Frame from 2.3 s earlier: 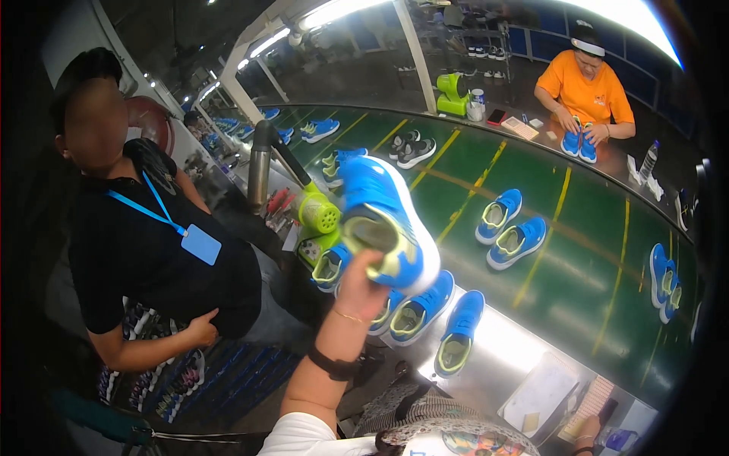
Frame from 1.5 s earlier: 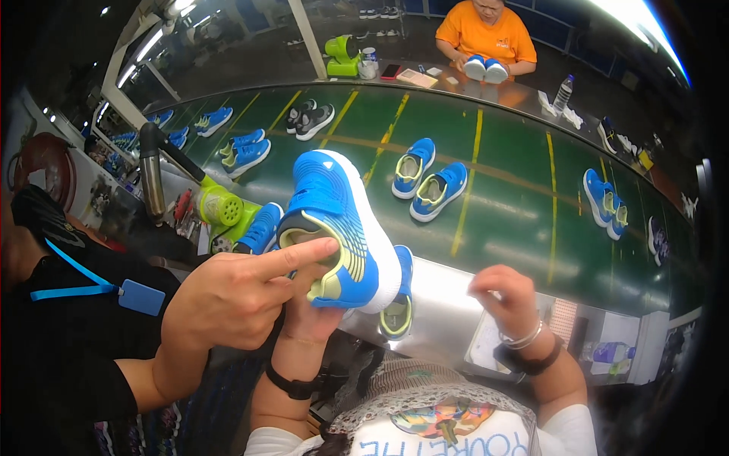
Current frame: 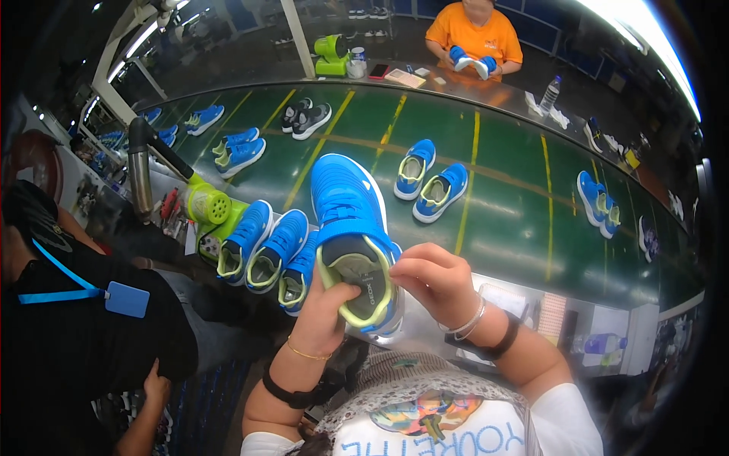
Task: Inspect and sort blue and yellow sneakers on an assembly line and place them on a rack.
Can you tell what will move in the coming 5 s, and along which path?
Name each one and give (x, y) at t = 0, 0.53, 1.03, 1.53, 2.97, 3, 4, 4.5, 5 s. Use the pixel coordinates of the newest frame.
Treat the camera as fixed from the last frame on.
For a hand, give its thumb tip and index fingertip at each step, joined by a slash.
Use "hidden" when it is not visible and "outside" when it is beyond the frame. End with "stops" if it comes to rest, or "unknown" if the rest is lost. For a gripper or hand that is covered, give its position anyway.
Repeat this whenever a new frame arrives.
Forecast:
blue and yellow sneaker: (353, 242) (344, 252) (378, 276) (391, 278) (398, 277) (398, 277) (385, 275) (376, 272) (287, 338)
blue and yellow sneaker: (349, 259) (349, 259) (349, 259) (349, 259) (349, 259) (349, 259) (349, 259) (329, 262) (224, 326)
small black thread snips: hidden hidden (525, 314) (521, 308) (425, 307) (424, 307) (491, 319) (491, 319) hidden
left hand: (355, 289)/(354, 249) (340, 281)/(344, 251) (354, 283)/(367, 277) (366, 288)/(378, 278) (380, 274)/(396, 272) (379, 274)/(396, 272) (377, 293)/(368, 279) (369, 325)/(365, 305) (280, 377)/(275, 359)
right hand: (399, 278)/(397, 269) (406, 242)/(398, 260) (489, 339)/(492, 336) (517, 310)/(518, 311) (420, 320)/(426, 298) (420, 320)/(426, 298) (438, 308)/(446, 292) (390, 296)/(399, 286) (316, 288)/(313, 278)

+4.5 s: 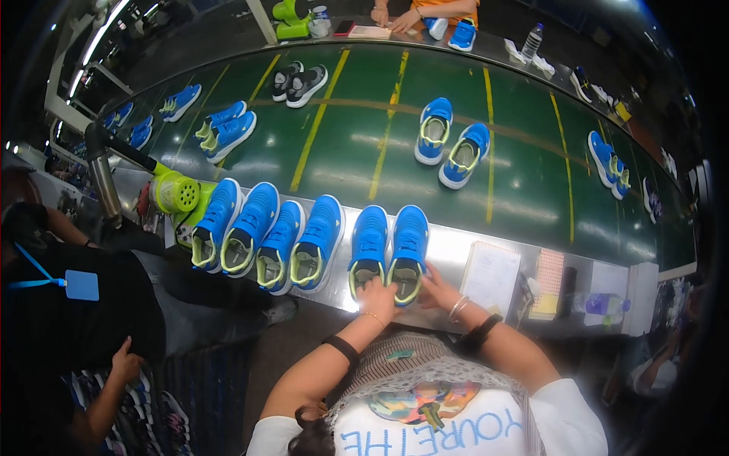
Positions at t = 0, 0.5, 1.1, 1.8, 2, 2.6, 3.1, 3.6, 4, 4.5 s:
blue and yellow sneaker: (408, 251) (319, 347) (263, 326) (267, 400) (250, 422) (192, 401) (187, 385) hidden hidden hidden
blue and yellow sneaker: (369, 249) (233, 358) (186, 356) (238, 449) outside (185, 420) (183, 398) hidden hidden hidden
pair of blue and yellow sneakers: hidden hidden (362, 243) (267, 293) (229, 362) (185, 367) (190, 360) hidden hidden hidden
blue and yellow sneaker: (434, 129) (434, 129) (434, 129) (434, 129) (434, 129) (434, 129) (434, 129) (434, 129) (434, 129) (492, 194)
blue and yellow sneaker: (465, 154) (465, 154) (465, 154) (465, 154) (465, 154) (465, 154) (465, 154) (465, 154) (465, 154) (524, 215)
left hand: (404, 312)/(397, 289) (319, 394)/(304, 370) (286, 364)/(274, 349) (288, 411)/(285, 404) (270, 428)/(269, 428) (214, 407)/(207, 409) (203, 394)/(192, 389) (260, 389)/(251, 380) (295, 376)/(291, 369) (445, 274)/(439, 251)
right hand: (426, 278)/(431, 264) (343, 278)/(337, 267) (360, 289)/(369, 271) (278, 296)/(285, 286) (234, 361)/(233, 352) (202, 378)/(197, 371) (218, 379)/(208, 376) (323, 377)/(323, 370) (524, 208)/(538, 185) (495, 230)/(504, 226)

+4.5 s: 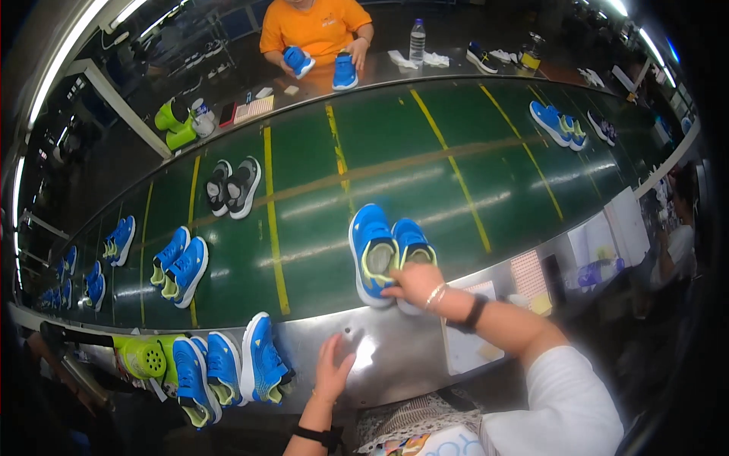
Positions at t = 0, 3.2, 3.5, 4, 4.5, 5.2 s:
blue and yellow sneaker: (372, 253) (327, 348) (336, 356) (346, 342) (331, 351) (331, 351)
blue and yellow sneaker: (415, 260) (388, 384) (400, 384) (402, 386) (394, 400) (440, 386)
left hand: (356, 359)/(341, 339) (265, 385)/(300, 340) (292, 366)/(334, 354) (327, 352)/(314, 324) (347, 357)/(353, 338) (417, 350)/(416, 315)
right hand: (388, 293)/(399, 279) (447, 385)/(417, 345) (442, 371)/(381, 358) (413, 367)/(380, 367) (425, 382)/(387, 378) (459, 379)/(423, 374)

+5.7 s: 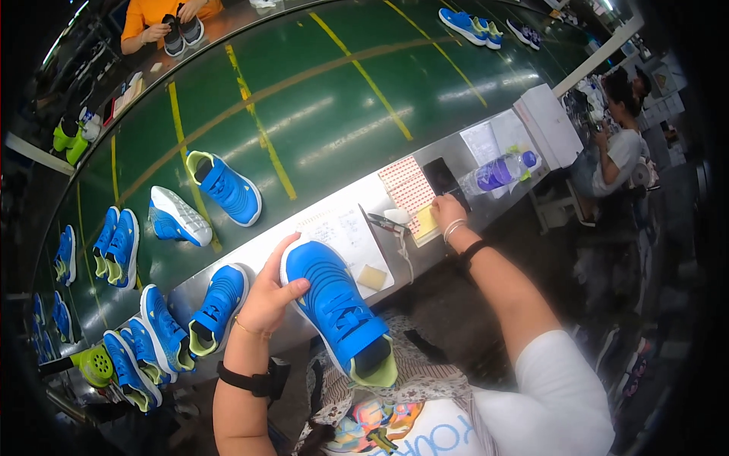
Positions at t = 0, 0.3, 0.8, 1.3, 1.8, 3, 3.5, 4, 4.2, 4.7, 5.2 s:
blue and yellow sneaker: (219, 308) (219, 308) (219, 308) (219, 308) (219, 308) (242, 330) (220, 328) (196, 336) (188, 336) (205, 319) (197, 322)
blue and yellow sneaker: (338, 310) (340, 321) (343, 327) (340, 335) (320, 348) (270, 311) (252, 310) (210, 326) (197, 325) (216, 304) (207, 306)
blue and yellow sneaker: (179, 217) (179, 217) (179, 217) (179, 217) (179, 217) (179, 217) (179, 217) (179, 217) (179, 217) (179, 217) (208, 182)
left hand: (311, 282)/(299, 236) (326, 286)/(317, 234) (349, 313)/(331, 243) (347, 312)/(323, 259) (356, 314)/(331, 262) (242, 344)/(220, 324) (199, 327)/(220, 313) (180, 331)/(196, 316) (173, 330)/(186, 316) (208, 339)/(201, 327) (230, 388)/(227, 382)
right hand: (433, 208)/(436, 205) (433, 204)/(434, 204) (436, 203)/(436, 203) (434, 200)/(434, 199) (360, 284)/(347, 277) (295, 313)/(293, 278) (289, 279)/(265, 286) (243, 295)/(219, 302) (228, 297)/(208, 302) (258, 286)/(256, 271) (250, 188)/(229, 158)

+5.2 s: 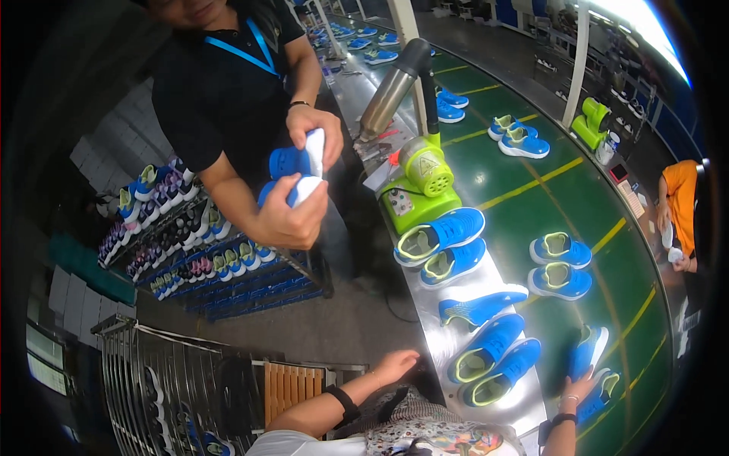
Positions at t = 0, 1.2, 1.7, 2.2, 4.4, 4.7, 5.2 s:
blue and yellow sneaker: (587, 353) (587, 339) (489, 390) (512, 328) (529, 402) stops
blue and yellow sneaker: (599, 396) (599, 396) (599, 396) (585, 414) (525, 431) stops
blue and yellow sneaker: (440, 236) (440, 236) (440, 236) (440, 236) (438, 233) (485, 293) (467, 290)
blue and yellow sneaker: (481, 307) (481, 307) (481, 307) (481, 307) (476, 305) (487, 331) (486, 316)
left hand: (415, 361)/(418, 355) (420, 322)/(427, 316) (478, 359)/(484, 373) (480, 335)/(491, 321) (398, 263)/(401, 250) (438, 315)/(436, 302) (433, 323)/(444, 308)
right hand: (569, 382)/(595, 365) (581, 372)/(598, 362) (549, 382)/(542, 365) (586, 408)/(606, 405) (437, 337)/(446, 334) (448, 355)/(458, 358) (444, 355)/(457, 343)

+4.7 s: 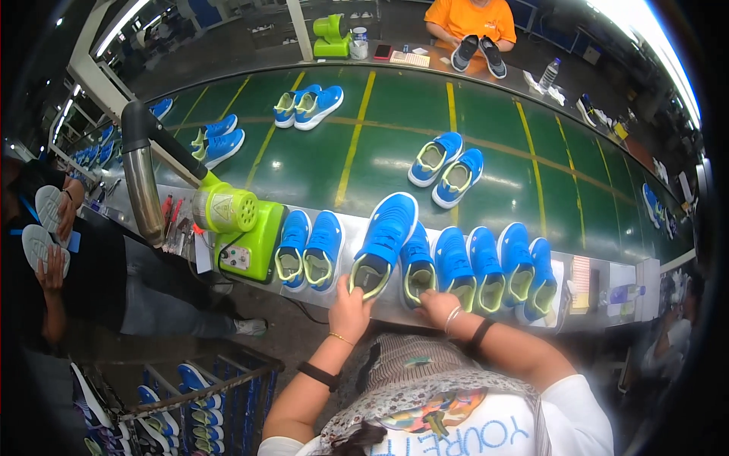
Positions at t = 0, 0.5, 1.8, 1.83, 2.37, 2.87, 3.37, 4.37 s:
blue and yellow sneaker: (454, 268) (454, 268) (363, 211) (338, 233) (213, 396) (113, 344) hidden hidden
blue and yellow sneaker: (485, 268) (485, 268) (368, 163) (341, 184) (208, 385) (96, 296) hidden hidden
blue and yellow sneaker: (383, 245) (368, 259) (243, 387) (239, 402) outside hidden hidden hidden
blue and yellow sneaker: (417, 264) (407, 258) (248, 386) (238, 399) outside hidden hidden hidden
left hand: (370, 301)/(358, 295) (375, 309)/(368, 291) (339, 392)/(300, 384) (323, 400)/(289, 397) outside unknown
right hand: (415, 311)/(424, 304) (413, 316)/(410, 299) (437, 213)/(431, 207) (414, 230)/(408, 223) (237, 374)/(235, 366) (141, 293)/(144, 291) unknown

